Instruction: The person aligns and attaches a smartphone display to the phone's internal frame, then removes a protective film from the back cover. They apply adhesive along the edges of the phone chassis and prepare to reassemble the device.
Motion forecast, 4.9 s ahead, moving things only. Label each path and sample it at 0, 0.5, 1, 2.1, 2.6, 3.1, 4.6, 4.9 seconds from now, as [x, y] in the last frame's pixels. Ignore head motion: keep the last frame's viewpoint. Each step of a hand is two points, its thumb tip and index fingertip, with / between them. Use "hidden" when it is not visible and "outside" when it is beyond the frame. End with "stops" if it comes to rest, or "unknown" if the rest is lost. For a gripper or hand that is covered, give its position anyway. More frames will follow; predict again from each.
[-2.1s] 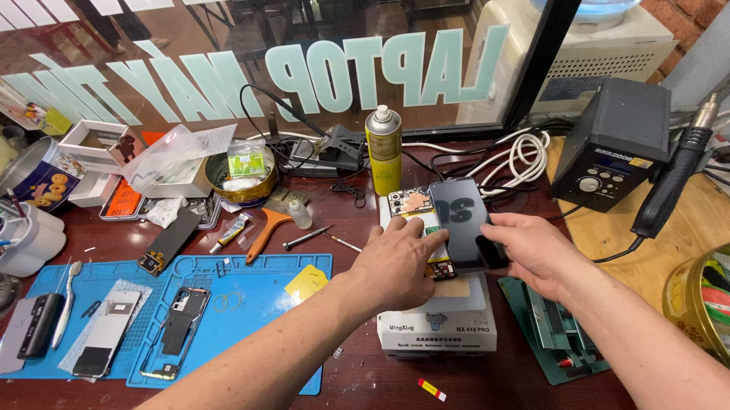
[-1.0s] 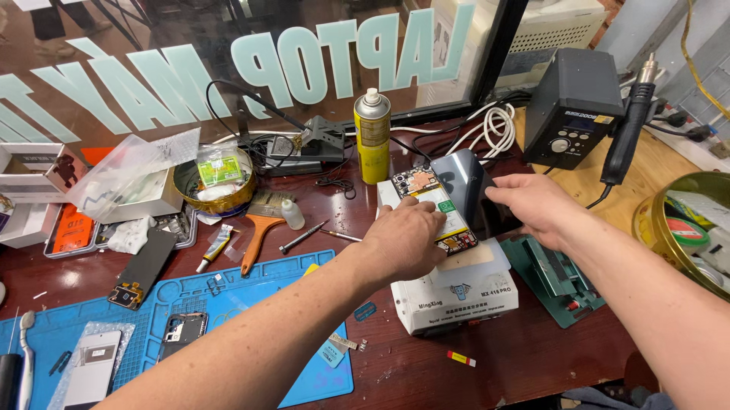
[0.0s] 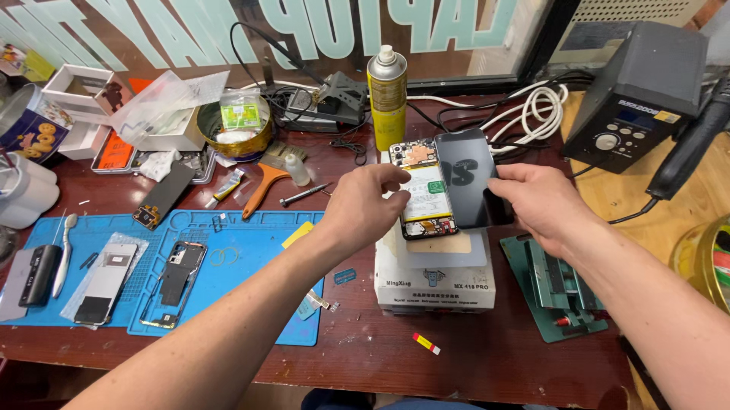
left hand: [403, 195]/[402, 177] [391, 183]/[389, 186] [388, 174]/[388, 178] [388, 170]/[391, 174] [392, 170]/[395, 170] [384, 169]/[388, 177] [450, 241]/[443, 189] [448, 237]/[442, 190]

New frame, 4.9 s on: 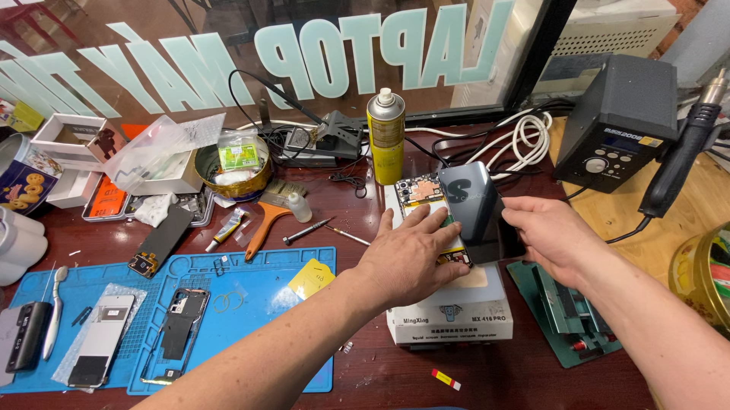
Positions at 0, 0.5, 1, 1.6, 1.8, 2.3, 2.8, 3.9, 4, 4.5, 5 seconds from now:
left hand: [466, 273]/[455, 225] [452, 278]/[453, 227] stops

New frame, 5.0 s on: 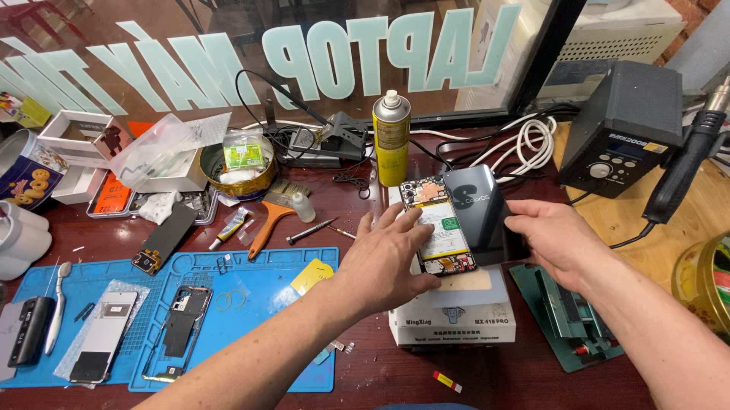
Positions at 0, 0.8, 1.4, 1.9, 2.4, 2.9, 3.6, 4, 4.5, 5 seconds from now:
left hand: [432, 287]/[429, 226] [431, 297]/[438, 263] [427, 281]/[442, 263] [429, 281]/[440, 263] [405, 241]/[401, 230] [403, 214]/[403, 211] [491, 197]/[474, 168] [500, 236]/[478, 219] [501, 299]/[495, 264] [480, 227]/[466, 197]
right hand: [507, 220]/[495, 207] [505, 218]/[498, 207] [502, 220]/[494, 207] [503, 219]/[496, 207] [503, 218]/[495, 208] [503, 219]/[495, 211] [516, 196]/[490, 214] [522, 192]/[490, 211] [532, 185]/[487, 208] [529, 187]/[488, 210]

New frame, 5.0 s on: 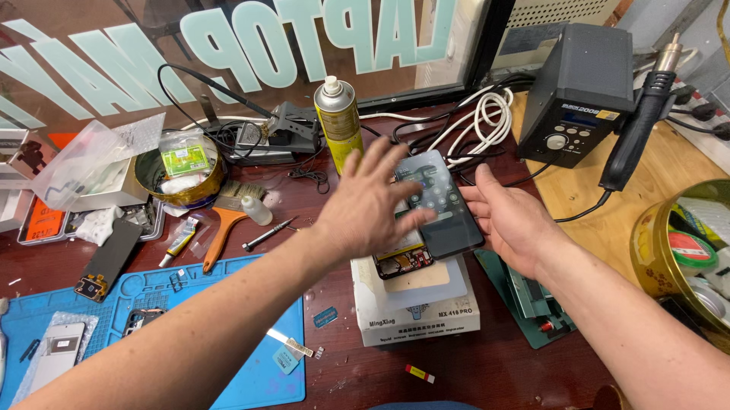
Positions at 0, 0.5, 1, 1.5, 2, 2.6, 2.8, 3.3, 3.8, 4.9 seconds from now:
open phone chassis with exposed battery: [395, 233] [395, 233] [395, 233] [388, 222] [388, 220] [393, 218] [394, 218] [398, 217] [402, 215] [404, 225]
left hand: [436, 218]/[421, 185] [339, 182]/[344, 163] [376, 182]/[375, 163] [351, 211]/[354, 203] [365, 206]/[368, 201] [365, 207]/[370, 200] [364, 206]/[370, 201] [364, 206]/[369, 199] [360, 206]/[360, 192] [400, 206]/[388, 186]
right hand: [484, 168]/[448, 195] [475, 174]/[448, 197] [460, 198]/[449, 197] [459, 200]/[449, 197] [465, 198]/[456, 198] [464, 196]/[455, 197] [464, 196]/[457, 196] [463, 196]/[454, 196] [467, 196]/[457, 194] [455, 197]/[447, 196]

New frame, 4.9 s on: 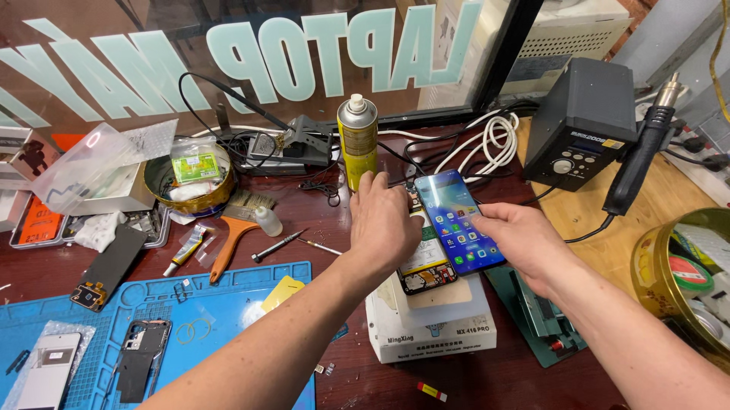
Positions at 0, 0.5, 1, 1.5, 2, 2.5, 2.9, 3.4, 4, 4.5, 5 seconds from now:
left hand: [418, 223]/[405, 203] [409, 222]/[406, 213] [415, 223]/[403, 207] [414, 221]/[402, 203] [409, 243]/[412, 237] [420, 202]/[422, 185] [438, 172]/[432, 180] [446, 176]/[451, 174] [446, 176]/[450, 174] [445, 175]/[448, 177] [413, 145]/[401, 137]
right hand: [471, 217]/[461, 215] [470, 217]/[459, 214] [471, 219]/[461, 215] [473, 220]/[470, 213] [474, 223]/[464, 214] [479, 219]/[467, 210] [464, 222]/[466, 208] [458, 275]/[462, 248] [455, 277]/[463, 258] [455, 267]/[454, 235] [485, 230]/[477, 223]

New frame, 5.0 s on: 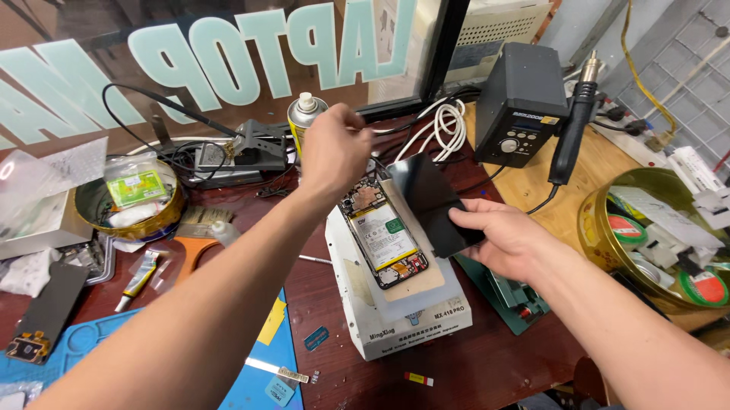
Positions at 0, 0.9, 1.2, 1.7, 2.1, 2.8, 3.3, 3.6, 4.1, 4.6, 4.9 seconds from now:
open phone chassis with exposed battery: [379, 230] [380, 218] [204, 337] [184, 363] outside outside outside outside outside outside hidden
smartphone display panel: [435, 205] [487, 196] [484, 174] [367, 183] [258, 184] [288, 234] [284, 227] [281, 223] [291, 233] [304, 238] [305, 252]
left hand: [377, 134]/[365, 127] [389, 205]/[309, 155] [226, 334]/[159, 292] [216, 364]/[166, 333] [185, 162]/[293, 147] [280, 184]/[275, 142] [271, 182]/[278, 146] [270, 189]/[269, 144] [243, 181]/[296, 172] [224, 179]/[335, 172] [234, 185]/[341, 184]
right hand: [456, 211]/[447, 205] [509, 206]/[493, 202] [511, 183]/[485, 178] [386, 188]/[383, 178] [282, 246]/[274, 210] [258, 151]/[259, 161] [249, 149]/[262, 156] [257, 147]/[258, 166] [241, 148]/[255, 165] [306, 139]/[285, 133] [312, 152]/[294, 138]

